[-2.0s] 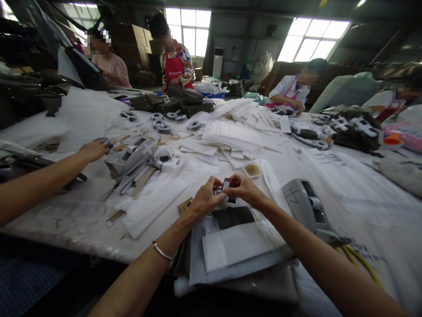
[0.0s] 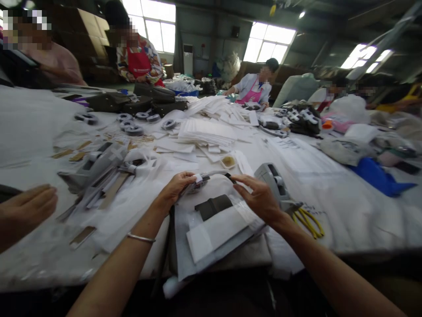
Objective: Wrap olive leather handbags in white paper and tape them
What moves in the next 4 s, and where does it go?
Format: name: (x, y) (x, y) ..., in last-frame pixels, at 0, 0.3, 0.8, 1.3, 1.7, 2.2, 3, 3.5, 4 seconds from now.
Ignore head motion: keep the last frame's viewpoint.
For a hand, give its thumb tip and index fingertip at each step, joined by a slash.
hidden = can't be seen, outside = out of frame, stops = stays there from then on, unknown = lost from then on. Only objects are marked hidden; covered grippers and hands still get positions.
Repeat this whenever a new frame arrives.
olive handbag wrapped in white paper: (216, 222) (216, 222) (216, 222) (216, 222) (216, 222) (216, 222) (215, 231) (208, 219) (264, 138)
coiled bag strap: (194, 185) (195, 183) (196, 183) (196, 181) (199, 180) (195, 185) (193, 189) (190, 189) (245, 103)
piece of clear tape: hidden hidden (293, 194) (251, 197) (198, 181) (195, 178) hidden hidden hidden
left hand: (199, 179)/(196, 178) (198, 180)/(197, 177) (198, 179)/(196, 175) (200, 180)/(195, 176) (198, 182)/(195, 177) (194, 177)/(194, 177) (191, 181)/(191, 178) (188, 181)/(188, 178) (245, 94)/(248, 90)
right hand: (235, 185)/(230, 178) (296, 193)/(295, 196) (299, 200)/(299, 202) (258, 198)/(255, 199) (197, 181)/(202, 187) (197, 177)/(208, 183) (252, 244)/(247, 252) (238, 212)/(237, 216) (287, 143)/(287, 146)

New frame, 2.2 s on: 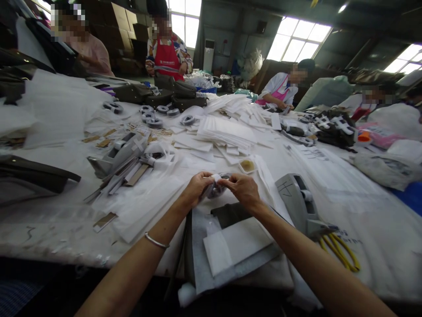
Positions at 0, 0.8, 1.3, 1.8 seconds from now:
olive handbag wrapped in white paper: (234, 238) (233, 239) (225, 224) (300, 144)
coiled bag strap: (215, 187) (210, 189) (208, 189) (280, 103)
left hand: (216, 178)/(215, 178) (209, 181)/(208, 177) (206, 180)/(206, 177) (282, 92)/(286, 88)
right hand: (218, 178)/(229, 186) (278, 264)/(268, 269) (264, 224)/(259, 228) (328, 154)/(327, 158)

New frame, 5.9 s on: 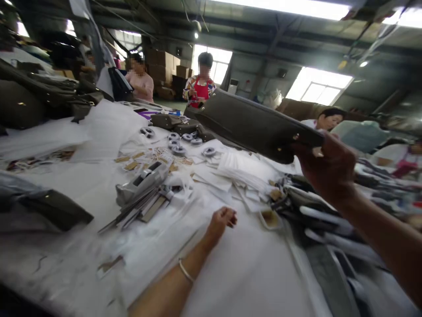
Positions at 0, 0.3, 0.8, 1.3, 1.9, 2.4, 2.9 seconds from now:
olive handbag with gold clasp: (257, 126) (257, 268) outside (245, 310) (251, 308) (247, 306) (248, 310)
left hand: (234, 210)/(236, 216) (218, 220)/(222, 218) (224, 316)/(221, 269) outside/(228, 304) outside/(249, 315) outside/(222, 302) outside/(246, 275)
right hand: (294, 145)/(294, 146) outside outside outside outside/(235, 296) outside/(236, 282) outside/(234, 274)

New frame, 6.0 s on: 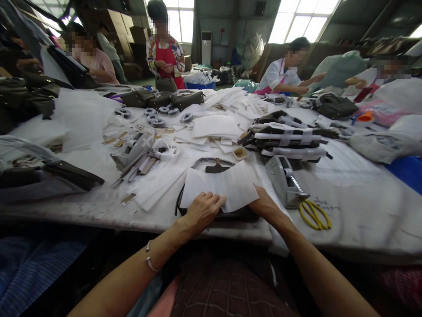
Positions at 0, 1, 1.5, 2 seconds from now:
left hand: (218, 207)/(225, 199) (220, 215)/(227, 210) (218, 199)/(220, 198) (217, 199)/(217, 198)
right hand: (242, 189)/(238, 189) (222, 200)/(216, 200) stops

